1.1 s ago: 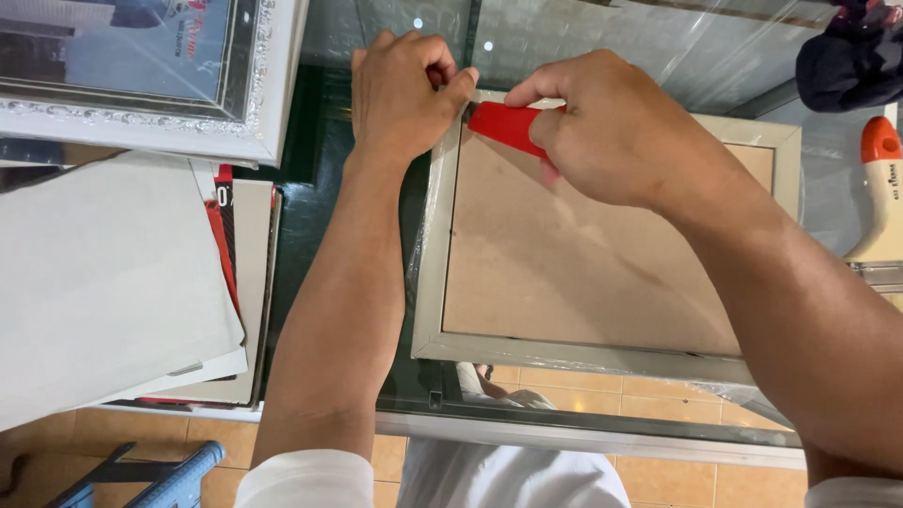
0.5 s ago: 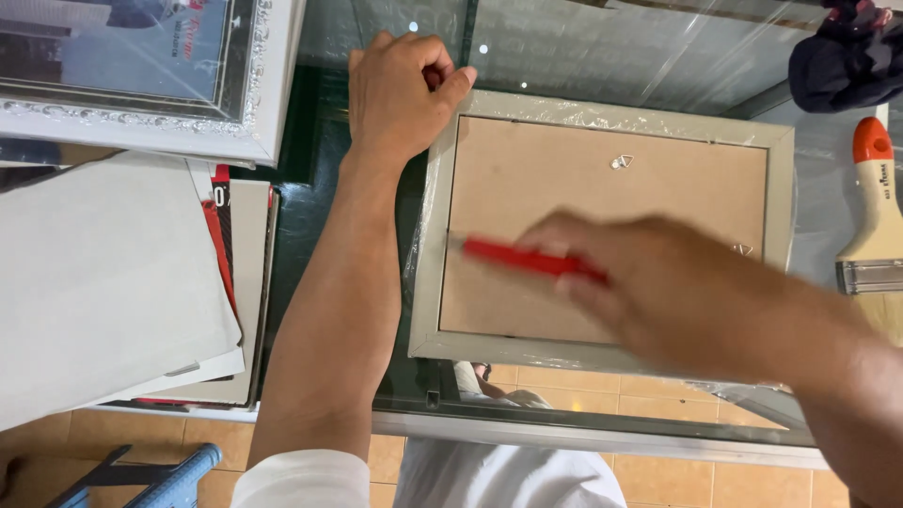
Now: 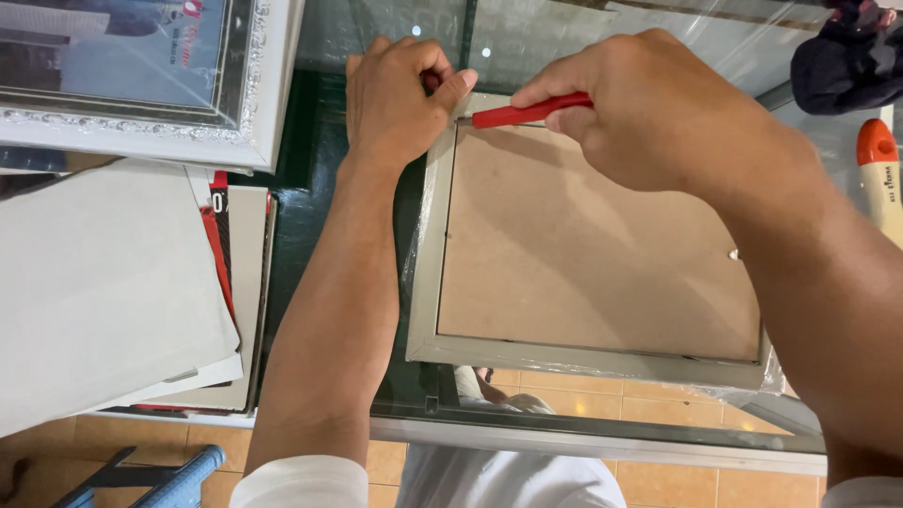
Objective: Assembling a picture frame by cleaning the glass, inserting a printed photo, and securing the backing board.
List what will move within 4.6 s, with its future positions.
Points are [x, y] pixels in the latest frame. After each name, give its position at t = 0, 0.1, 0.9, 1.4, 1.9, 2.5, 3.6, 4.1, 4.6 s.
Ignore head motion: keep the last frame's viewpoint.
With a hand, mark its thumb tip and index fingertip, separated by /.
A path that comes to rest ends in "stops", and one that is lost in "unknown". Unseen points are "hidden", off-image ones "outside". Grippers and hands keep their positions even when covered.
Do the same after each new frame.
red utility knife: [533, 110] [548, 107] [894, 160] [788, 114] [775, 116] [759, 111] [847, 106] [835, 96] [749, 102]
left hand: [474, 74]/[444, 91] [475, 75]/[445, 91] [485, 82]/[455, 94] [478, 77]/[449, 92] [475, 50]/[451, 65] [701, 230]/[723, 197] [865, 159]/[839, 97] [857, 132]/[851, 78] [758, 140]/[749, 101]
right hand: [558, 120]/[530, 98] [578, 121]/[549, 98] [887, 177]/[861, 154] [808, 149]/[796, 145] [804, 144]/[781, 161] [803, 150]/[777, 159] outside/[826, 128] [850, 126]/[828, 122] [810, 141]/[788, 122]

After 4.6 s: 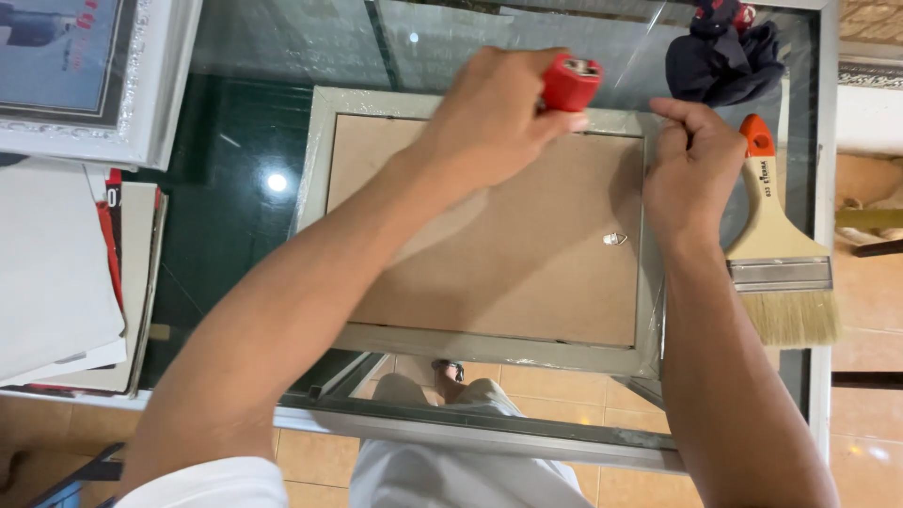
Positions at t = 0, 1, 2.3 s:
red utility knife: [567, 85] [600, 82] [643, 307]
left hand: [581, 123]/[569, 84] [632, 94]/[618, 92] [625, 337]/[641, 303]

